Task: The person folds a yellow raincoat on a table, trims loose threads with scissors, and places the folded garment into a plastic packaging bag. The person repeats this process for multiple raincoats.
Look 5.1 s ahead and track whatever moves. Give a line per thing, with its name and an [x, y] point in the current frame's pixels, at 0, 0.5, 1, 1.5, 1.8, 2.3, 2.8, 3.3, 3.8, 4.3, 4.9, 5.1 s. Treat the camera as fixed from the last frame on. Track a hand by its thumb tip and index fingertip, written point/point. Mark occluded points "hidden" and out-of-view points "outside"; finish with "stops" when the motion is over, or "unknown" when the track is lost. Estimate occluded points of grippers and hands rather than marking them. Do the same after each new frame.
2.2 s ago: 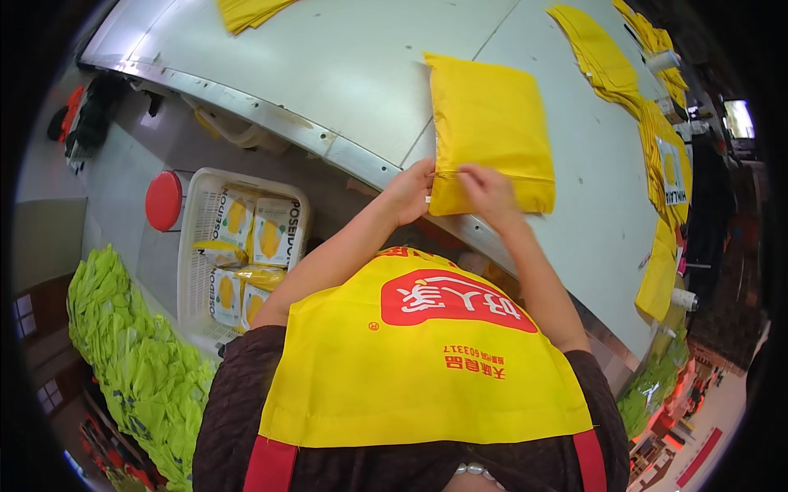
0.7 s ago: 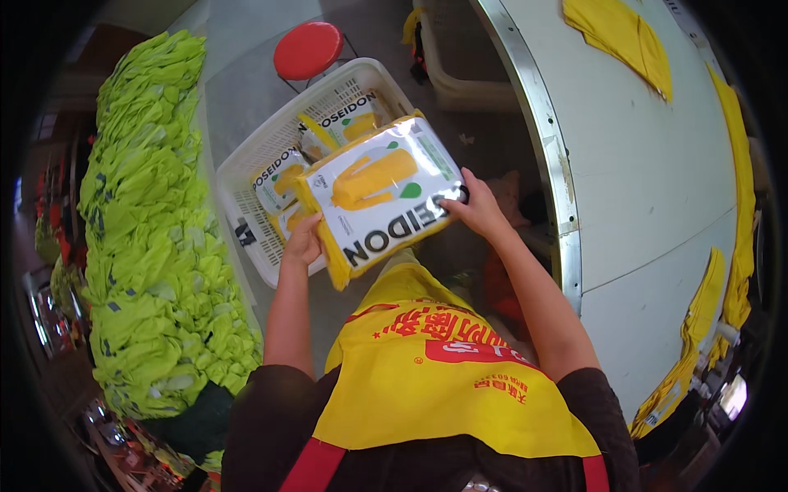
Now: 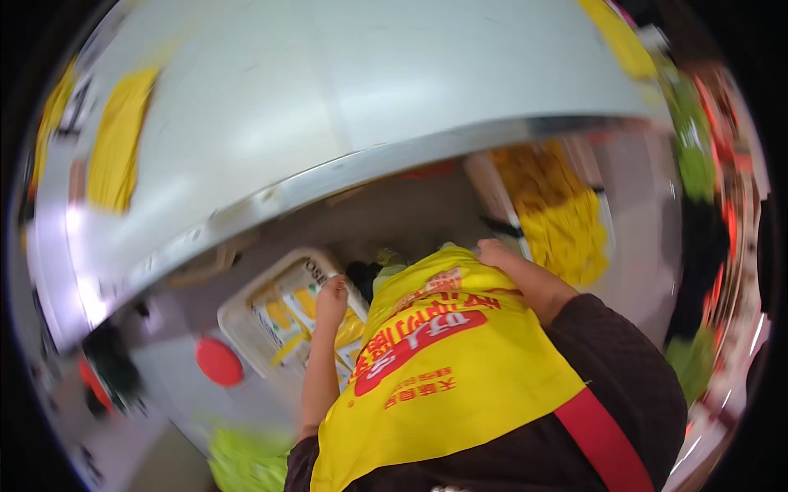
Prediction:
yellow hooded raincoat: [560, 231] [560, 231] [562, 236] [659, 246] [688, 257] [627, 315] [669, 285] [568, 180] [530, 192] [598, 135] [500, 34] [475, 37]
left hand: [344, 288]/[344, 276] [521, 130]/[523, 111] [525, 99]/[514, 76] [520, 114]/[512, 91] [634, 215]/[612, 189] [598, 262]/[607, 248] [545, 320]/[547, 280] [381, 116]/[348, 72] [60, 188]/[67, 158] unknown
right hand: [475, 254]/[478, 247] [510, 288]/[509, 288] [543, 249]/[547, 248] [633, 276]/[628, 269] [641, 315]/[642, 311] [570, 355]/[552, 333] [701, 275]/[706, 237] [746, 208]/[734, 169] [605, 244]/[596, 216] unknown

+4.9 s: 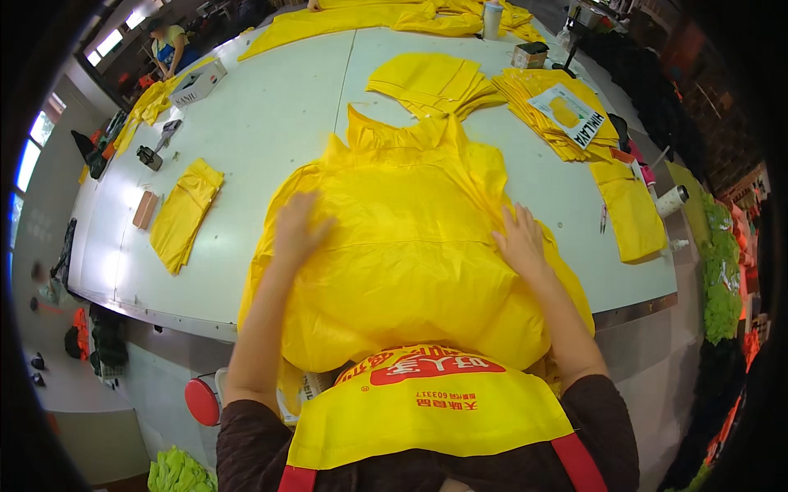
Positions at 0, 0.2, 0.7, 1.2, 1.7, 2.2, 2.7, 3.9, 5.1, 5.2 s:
yellow hooded raincoat: [406, 252] [402, 250] [378, 226] [368, 235] [382, 258] [376, 249] [381, 260] [388, 270] [399, 271] [396, 267]
left hand: [325, 222]/[311, 194] [330, 253]/[321, 229] [405, 221]/[402, 203] [418, 205]/[412, 186] [383, 273]/[391, 268] [364, 268]/[372, 263] [335, 235]/[345, 239] [325, 226]/[318, 217] [404, 296]/[402, 260] [405, 290]/[401, 257]
right hand: [491, 237]/[505, 208] [477, 261]/[491, 232] [408, 118]/[419, 112] [408, 162]/[404, 158] [423, 241]/[415, 222] [389, 274]/[378, 267] [383, 292]/[378, 288] [471, 236]/[470, 229] [516, 166]/[513, 168] [461, 179]/[455, 176]

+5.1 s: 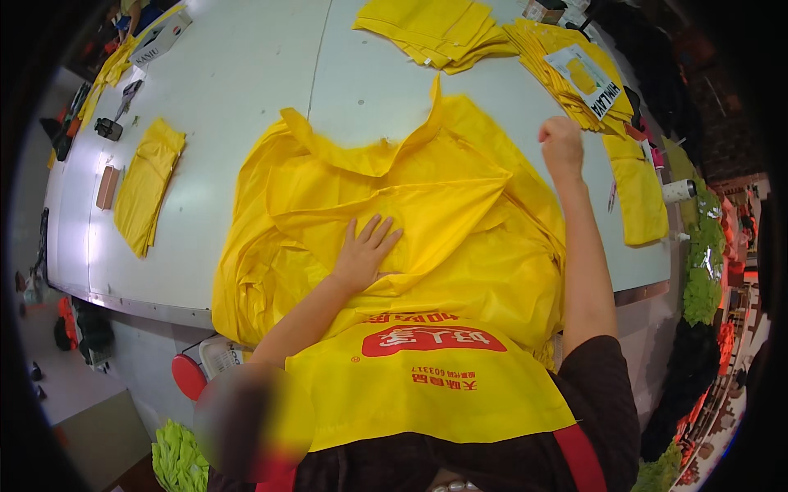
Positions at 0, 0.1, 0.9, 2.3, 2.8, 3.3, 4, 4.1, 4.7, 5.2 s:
yellow hooded raincoat: [396, 246] [394, 243] [389, 220] [402, 225] [370, 232] [363, 232] [384, 219] [386, 223] [414, 217] [467, 217]
left hand: [400, 272]/[399, 231] [402, 266]/[397, 227] [418, 218]/[405, 197] [410, 193]/[405, 165] [285, 161]/[291, 164] [286, 161]/[291, 152] [326, 168]/[332, 160] [327, 170]/[331, 164] [344, 178]/[343, 150] [346, 167]/[348, 129]
right hand: [539, 137]/[535, 139] [477, 146]/[470, 141] [490, 117]/[496, 120] [497, 135]/[490, 133] [375, 191]/[371, 161] [370, 204]/[367, 175] [350, 146]/[350, 144] [353, 148]/[357, 145] [347, 159]/[347, 157] [352, 165]/[358, 166]

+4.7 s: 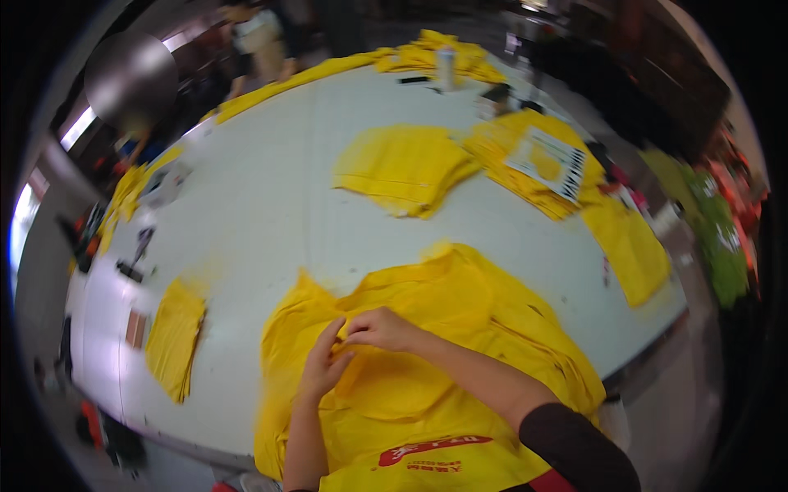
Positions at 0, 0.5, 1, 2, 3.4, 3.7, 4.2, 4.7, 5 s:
yellow hooded raincoat: [419, 375] [468, 359] [466, 357] [447, 367] [364, 380] [364, 377] [372, 380] [402, 376] [406, 375]
small pink thread scissors: [607, 272] [607, 272] [607, 272] [576, 289] [370, 349] [366, 348] [370, 349] [566, 287] [564, 299]
left hand: [352, 352]/[346, 327] [352, 342]/[346, 311] [350, 344]/[352, 340] [345, 348]/[345, 339] [348, 357]/[345, 348] [348, 358]/[346, 349] [349, 362]/[350, 352] [268, 336]/[264, 332] [387, 351]/[386, 336]
right hand: [351, 338]/[350, 335] [355, 342]/[361, 341] [359, 343]/[364, 338] [576, 291]/[580, 292] [384, 353]/[391, 362] [382, 353]/[390, 359] [386, 352]/[398, 357] [566, 288]/[573, 286] [507, 309]/[513, 304]

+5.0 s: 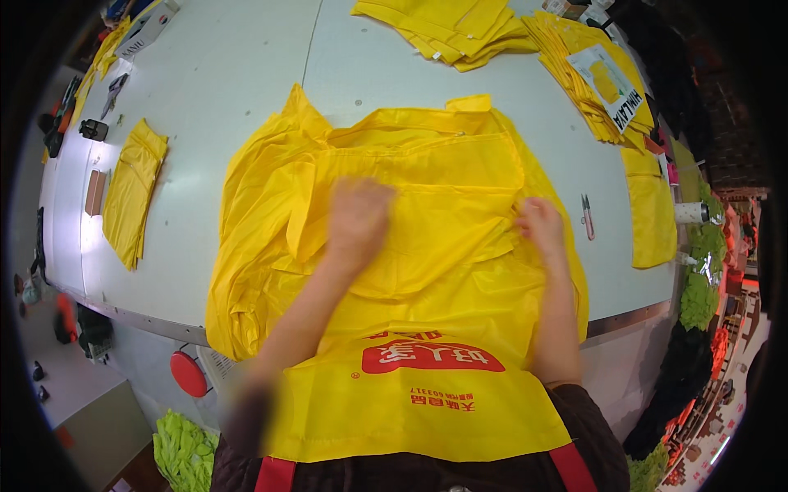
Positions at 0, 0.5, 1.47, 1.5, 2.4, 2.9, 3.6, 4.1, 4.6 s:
left hand: [383, 208]/[388, 189] [427, 227]/[420, 182] [402, 231]/[403, 195] [402, 232]/[402, 196] [388, 233]/[387, 218] [388, 224]/[381, 218] [394, 217]/[389, 208] [396, 201]/[395, 190] [397, 187]/[397, 176]
right hand: [528, 202]/[532, 199] [429, 223]/[428, 181] [429, 250]/[422, 230] [426, 259]/[417, 240] [401, 237]/[396, 214] [402, 228]/[404, 220] [410, 208]/[412, 204] [416, 200]/[418, 196] [418, 187]/[419, 182]

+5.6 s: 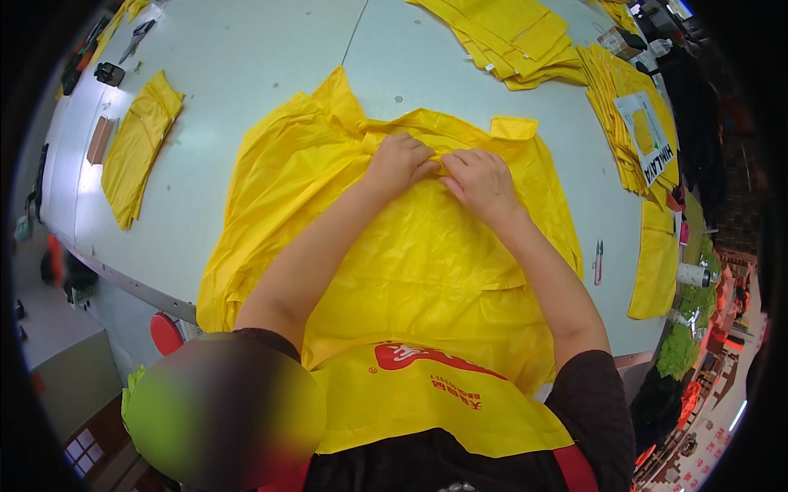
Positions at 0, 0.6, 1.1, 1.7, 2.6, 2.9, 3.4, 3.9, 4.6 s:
yellow hooded raincoat: [400, 240] [393, 227] [385, 224] [406, 227] [409, 229] stops
left hand: [433, 168]/[429, 158] [435, 153]/[436, 134] [437, 154]/[429, 138] [437, 138]/[431, 129] [480, 155]/[469, 156] [490, 160]/[484, 149] [498, 168]/[492, 154] [497, 144]/[491, 145] [299, 105]/[275, 96]
right hand: [447, 177]/[448, 163] [446, 126]/[451, 124] [410, 107]/[414, 104] [491, 136]/[492, 133] [487, 134]/[488, 133] [494, 133]/[491, 127] [516, 158]/[516, 147] [511, 160]/[514, 159] [598, 220]/[609, 214]

